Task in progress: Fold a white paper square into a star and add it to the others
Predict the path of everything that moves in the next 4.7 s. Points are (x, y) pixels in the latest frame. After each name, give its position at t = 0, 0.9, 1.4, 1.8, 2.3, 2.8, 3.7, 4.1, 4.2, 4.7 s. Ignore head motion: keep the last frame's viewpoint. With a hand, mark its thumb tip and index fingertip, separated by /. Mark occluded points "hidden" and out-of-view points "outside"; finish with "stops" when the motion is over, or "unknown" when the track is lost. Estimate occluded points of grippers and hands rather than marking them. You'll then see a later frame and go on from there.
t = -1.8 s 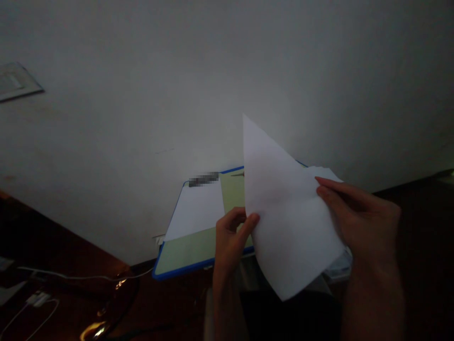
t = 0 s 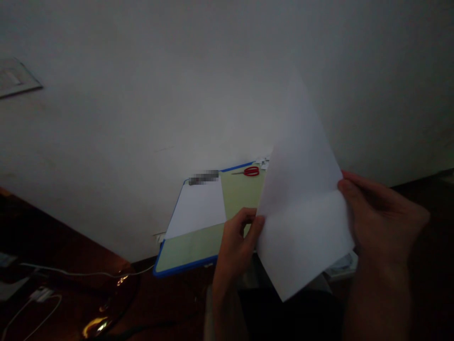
folded white paper sheet: (304, 194) (309, 190) (299, 196) (268, 217) (261, 221) (264, 221) (269, 220) (270, 219) (270, 219) (266, 221)
left hand: (264, 218)/(267, 219) (264, 225)/(261, 234) (236, 210)/(234, 228) (233, 225)/(237, 222) (244, 242)/(242, 232) (241, 244)/(240, 233) stops
right hand: (338, 181)/(345, 174) (345, 182)/(352, 172) (331, 182)/(334, 176) (287, 195)/(286, 192) (261, 207)/(261, 208) (235, 222)/(242, 219) (246, 193)/(255, 186) (252, 184)/(261, 176) (252, 181)/(261, 174) (243, 211)/(245, 213)

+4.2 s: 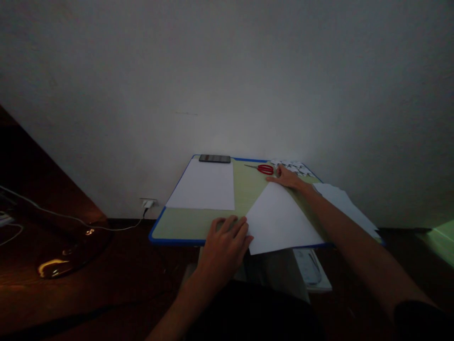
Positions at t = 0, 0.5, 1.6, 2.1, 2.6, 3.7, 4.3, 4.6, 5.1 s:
left hand: (249, 237)/(250, 228) (249, 236)/(250, 228) (249, 237)/(250, 228) (248, 238)/(250, 229) (247, 238)/(249, 230) (247, 235)/(250, 228) (247, 235)/(251, 228) (245, 238)/(250, 231) (255, 235)/(251, 217)
right hand: (266, 178)/(278, 175) (254, 205)/(255, 207) unknown

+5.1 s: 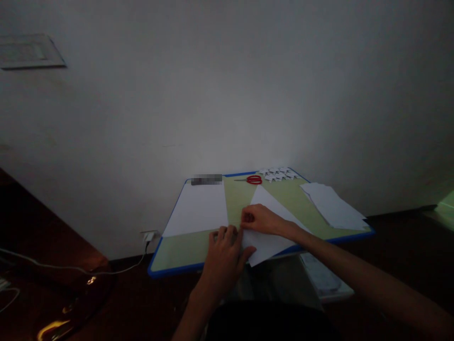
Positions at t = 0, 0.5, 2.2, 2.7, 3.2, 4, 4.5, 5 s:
left hand: (250, 247)/(244, 230) (250, 247)/(243, 233) (250, 247)/(242, 233) (249, 246)/(243, 231) (250, 247)/(243, 233) (251, 250)/(245, 237) (253, 254)/(247, 239) (251, 252)/(248, 244)

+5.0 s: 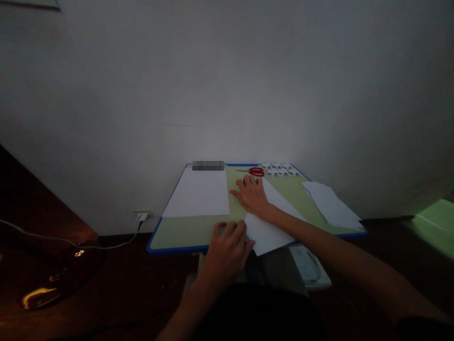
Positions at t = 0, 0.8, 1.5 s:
folded white paper sheet: (273, 220) (279, 236) (278, 229)
left hand: (252, 242)/(248, 234) (263, 245)/(257, 227) (262, 242)/(255, 223)
right hand: (231, 191)/(239, 186) (244, 182)/(252, 181) (252, 171)/(260, 170)

